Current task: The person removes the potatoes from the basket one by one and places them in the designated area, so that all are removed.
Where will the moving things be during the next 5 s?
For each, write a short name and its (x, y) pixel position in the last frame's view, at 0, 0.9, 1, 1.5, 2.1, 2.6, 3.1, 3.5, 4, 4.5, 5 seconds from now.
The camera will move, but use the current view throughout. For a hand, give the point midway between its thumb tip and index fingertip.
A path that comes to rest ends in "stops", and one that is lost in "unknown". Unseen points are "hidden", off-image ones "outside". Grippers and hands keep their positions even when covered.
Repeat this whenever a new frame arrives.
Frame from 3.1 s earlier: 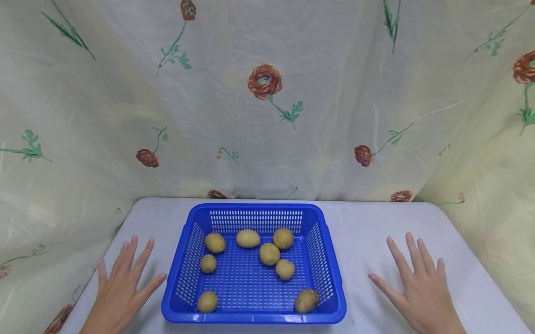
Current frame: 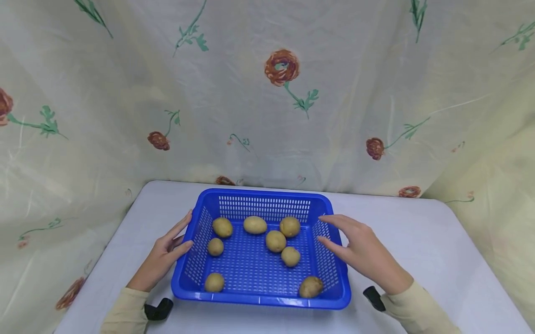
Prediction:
right hand: (321, 224) (302, 222) (300, 222) (291, 219) (281, 217) (272, 220) (262, 222) (259, 226) stops

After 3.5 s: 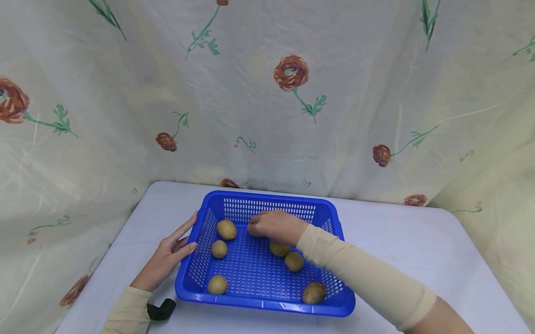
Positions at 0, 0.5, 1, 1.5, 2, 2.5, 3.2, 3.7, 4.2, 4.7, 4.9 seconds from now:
pale oval potato: (258, 229) (258, 230) (257, 229) (256, 228) (255, 228) (252, 222) (256, 216) (263, 214) (272, 212) (283, 209) (290, 208)
right hand: (263, 229) (261, 227) (261, 226) (262, 226) (259, 226) (256, 219) (260, 212) (267, 210) (276, 207) (286, 204) (292, 203)

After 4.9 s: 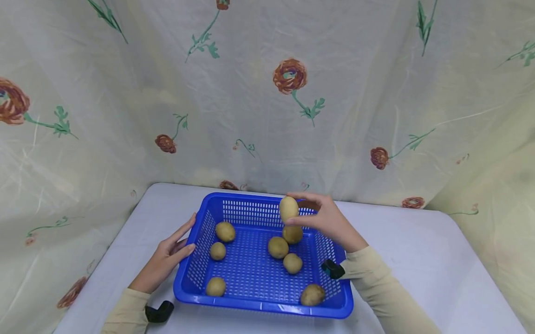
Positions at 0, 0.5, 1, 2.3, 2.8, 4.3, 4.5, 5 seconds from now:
pale oval potato: (288, 210) (306, 207) (324, 207) (356, 224) (354, 234) (348, 243) stops
right hand: (291, 204) (308, 202) (325, 202) (355, 215) (353, 224) (345, 236) stops

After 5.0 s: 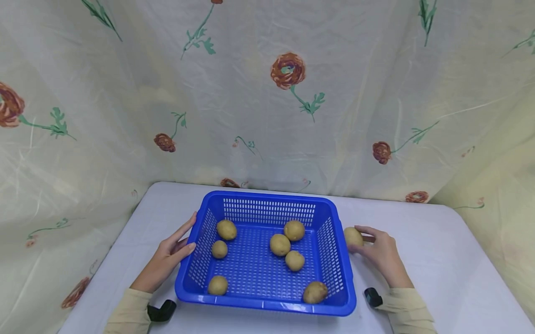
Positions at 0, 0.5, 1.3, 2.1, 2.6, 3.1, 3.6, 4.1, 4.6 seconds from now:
right hand: (352, 232) (352, 231) (352, 231) (358, 227) (367, 218) (365, 209) (350, 209) (324, 215) (303, 224)

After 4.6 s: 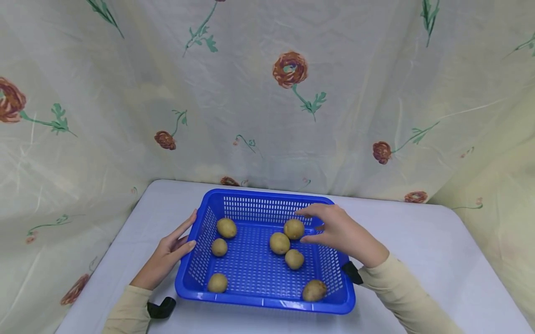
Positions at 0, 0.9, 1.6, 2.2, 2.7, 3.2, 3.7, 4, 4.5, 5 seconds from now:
round yellow-brown potato: (279, 243) (279, 243) (279, 243) (279, 243) (277, 243) (275, 244) (274, 244) (273, 243) (272, 237) (275, 230)
right hand: (303, 223) (285, 233) (283, 235) (279, 237) (278, 240) (276, 242) (276, 244) (275, 242) (273, 234) (274, 227)

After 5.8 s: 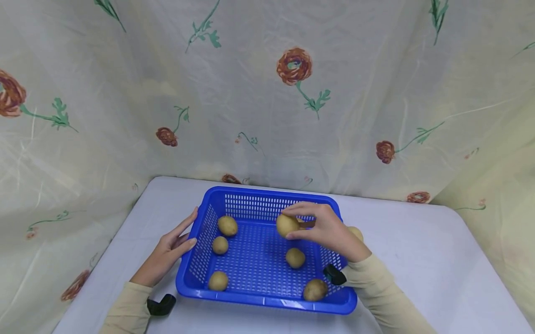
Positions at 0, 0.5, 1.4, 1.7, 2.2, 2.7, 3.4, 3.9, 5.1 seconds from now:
round yellow-brown potato: (288, 225) (297, 223) (325, 220) (331, 221) (345, 224) (353, 229) (368, 230) (374, 236) (373, 241)
right hand: (289, 222) (299, 220) (327, 214) (334, 216) (347, 218) (353, 223) (365, 225) (371, 231) (368, 233)

